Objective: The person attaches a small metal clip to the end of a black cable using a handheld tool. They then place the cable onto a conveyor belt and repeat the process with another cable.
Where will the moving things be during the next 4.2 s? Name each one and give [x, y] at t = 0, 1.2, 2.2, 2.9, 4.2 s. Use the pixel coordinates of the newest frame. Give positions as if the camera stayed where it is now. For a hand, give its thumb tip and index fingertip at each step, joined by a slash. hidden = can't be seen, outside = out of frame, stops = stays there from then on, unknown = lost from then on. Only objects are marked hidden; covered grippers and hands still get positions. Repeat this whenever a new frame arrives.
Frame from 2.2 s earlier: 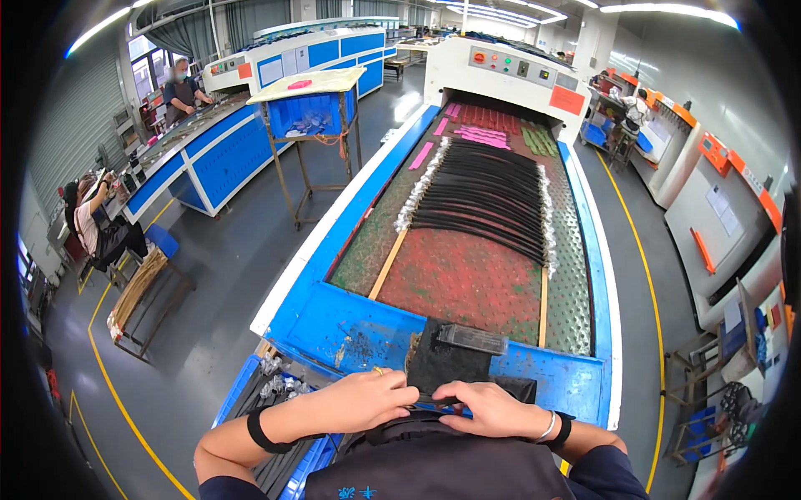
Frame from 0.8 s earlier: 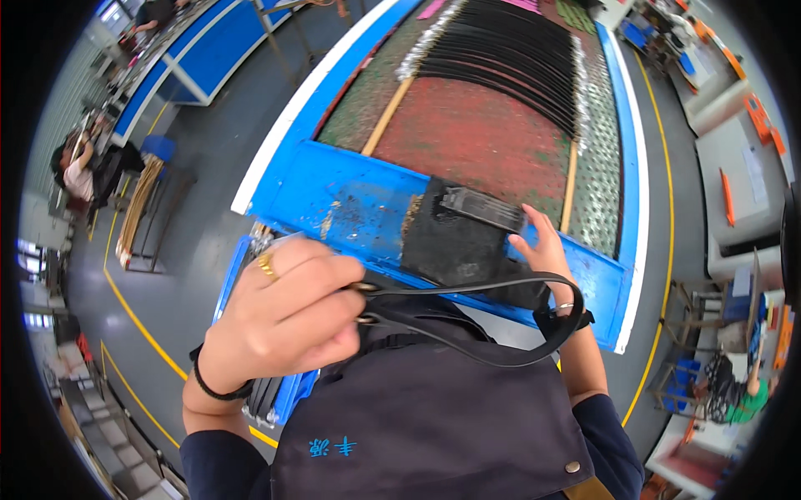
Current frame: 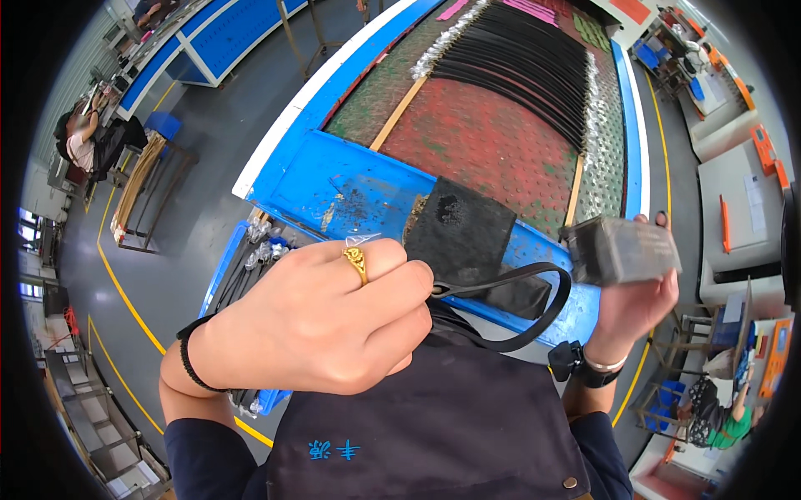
black leather strap with metal clasps: [501, 280] [483, 345] [465, 328] [483, 305] [554, 210]
clear box-shaped roller applicator: [622, 251] [573, 302] [586, 317] [597, 308] [487, 217]
left hand: [385, 319]/[393, 310] [393, 339]/[405, 325] [409, 338]/[408, 328] [405, 328]/[407, 319] [348, 226]/[372, 224]
right hand: [673, 271]/[659, 214] [650, 338]/[662, 232] [658, 339]/[663, 236] [664, 334]/[670, 240] [520, 270]/[535, 260]

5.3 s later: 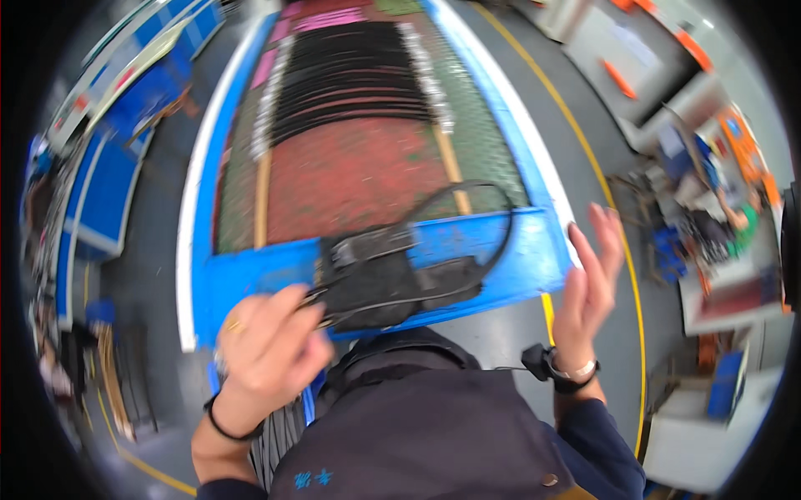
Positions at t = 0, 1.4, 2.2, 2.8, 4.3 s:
black leather strap with metal clasps: [432, 200] [407, 299] [446, 233] [416, 291] [407, 329]
left hand: [306, 330]/[313, 307] [331, 352]/[339, 339] [270, 324]/[281, 310] [266, 362]/[270, 349] [283, 388]/[298, 376]
right hand: [575, 263]/[570, 228] [396, 387]/[364, 325] [452, 305]/[457, 297] [502, 289]/[488, 257] [450, 295]/[447, 282]

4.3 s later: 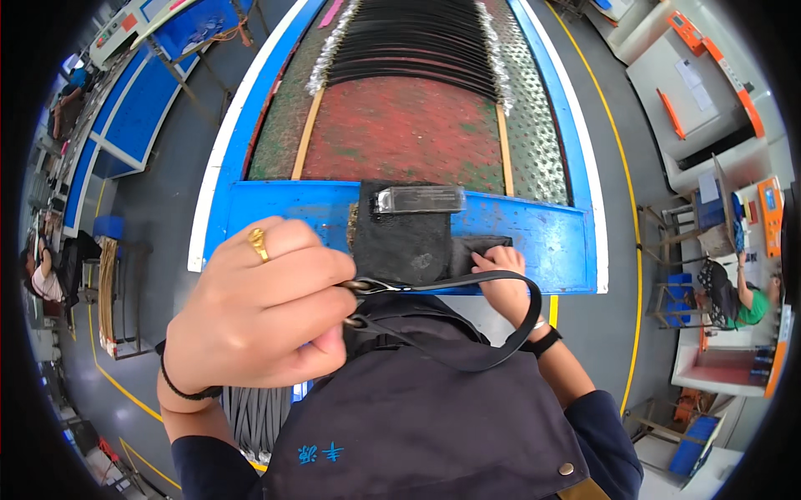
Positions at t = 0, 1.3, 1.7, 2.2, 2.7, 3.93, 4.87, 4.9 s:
black leather strap with metal clasps: [469, 279] [421, 302] [423, 302] [470, 310] [410, 155] [321, 215] [390, 200] [389, 200]
clear box-shaped roller applicator: [419, 200] [419, 200] [419, 200] [419, 200] [419, 200] [428, 204] [441, 279] [439, 279]
left hand: [309, 319]/[335, 307] [332, 319]/[351, 321] [332, 321]/[353, 323] [336, 348]/[347, 344] [283, 265]/[285, 266] [232, 312]/[225, 298] [331, 313]/[333, 296] [331, 314]/[333, 297]
right hand: [478, 271]/[478, 258] [472, 340]/[436, 296] [476, 340]/[439, 294] [578, 208]/[525, 194] [462, 281]/[477, 257] [464, 225]/[469, 193] [582, 272]/[578, 160] [579, 272]/[577, 159]

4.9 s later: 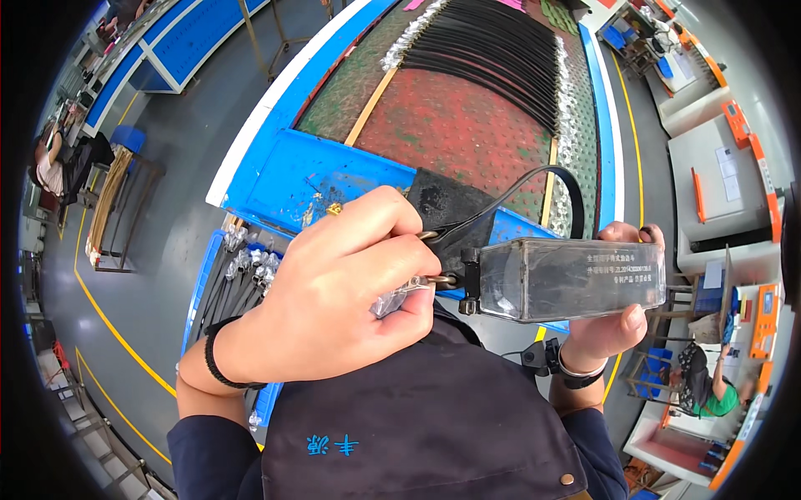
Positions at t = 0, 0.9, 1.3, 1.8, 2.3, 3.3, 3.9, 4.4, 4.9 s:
black leather strap with metal clasps: [507, 196] [503, 182] [532, 182] [537, 197] [452, 114] [514, 168] [595, 230] [594, 236] [559, 219]
clear box-shaped roller applicator: [567, 279] [588, 282] [605, 278] [600, 285] [653, 263] [485, 203] stops
left hand: [404, 290]/[421, 273] [401, 283]/[413, 265] [406, 289]/[430, 268] [404, 295]/[432, 281] [351, 223]/[349, 212] [411, 221]/[398, 214] [467, 279]/[485, 272] [463, 289]/[475, 284] [439, 267]/[444, 252]
right hand: [634, 306]/[643, 215] [627, 328]/[657, 234] [649, 310]/[648, 221] [645, 315]/[644, 220] [683, 294]/[680, 239] [496, 286]/[500, 279] [495, 343]/[506, 295] [494, 350]/[506, 298] [553, 294]/[555, 265]

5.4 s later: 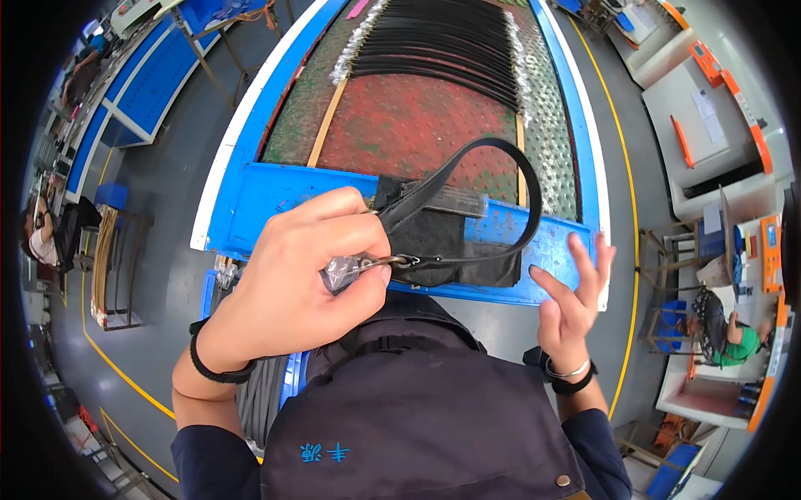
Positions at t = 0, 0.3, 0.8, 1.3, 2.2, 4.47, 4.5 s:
black leather strap with metal clasps: [463, 152] [494, 186] [476, 176] [506, 179] [516, 211] [556, 214] [554, 213]
left hand: [370, 276]/[364, 266] [387, 302]/[381, 290] [369, 302]/[371, 285] [380, 299]/[393, 278] [395, 308]/[405, 297] [401, 313]/[422, 301] [401, 314]/[422, 302]
right hand: [535, 297]/[529, 274] [479, 354]/[470, 305] [556, 347]/[543, 307] [529, 292]/[523, 282] [507, 349]/[481, 296] [530, 367]/[507, 299] [528, 366]/[504, 298]

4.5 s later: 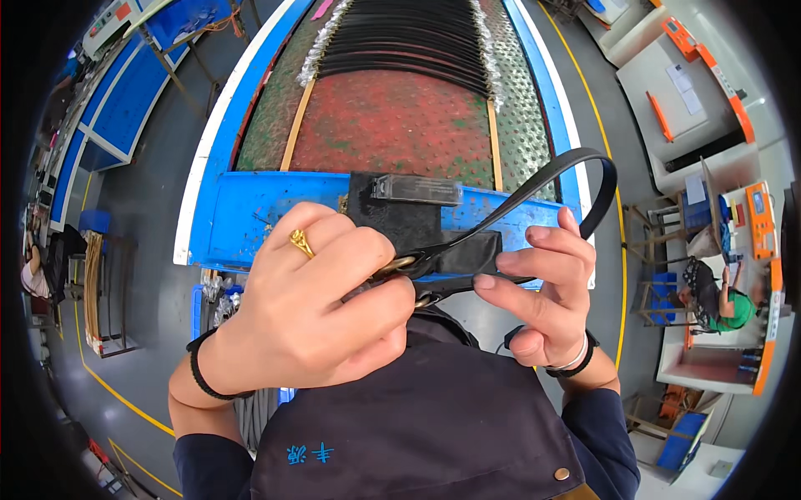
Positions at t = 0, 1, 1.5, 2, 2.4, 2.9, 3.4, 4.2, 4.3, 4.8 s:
black leather strap with metal clasps: [519, 194] [440, 192] [468, 201] [446, 239] [460, 154] [446, 194] [428, 215] [411, 243] [408, 246] [447, 260]
clear box-shaped roller applicator: [417, 190] [417, 190] [417, 190] [417, 190] [417, 190] [417, 190] [417, 190] [416, 193] [425, 194] [554, 246]
left hand: [374, 308]/[390, 294] [352, 222]/[347, 234] [378, 225]/[381, 249] [375, 296]/[377, 267] [346, 247]/[352, 227] [301, 228]/[304, 218] [299, 244]/[301, 231] [300, 300]/[309, 287] [305, 299]/[311, 289] [344, 309]/[355, 295]
right hand: [507, 351]/[477, 284] [473, 282]/[484, 264] [469, 259]/[462, 221] [468, 265]/[462, 238] [535, 227]/[540, 195] [490, 242]/[491, 234] [464, 264]/[464, 256] [449, 213]/[459, 184] [452, 211]/[462, 185] [638, 264]/[614, 180]

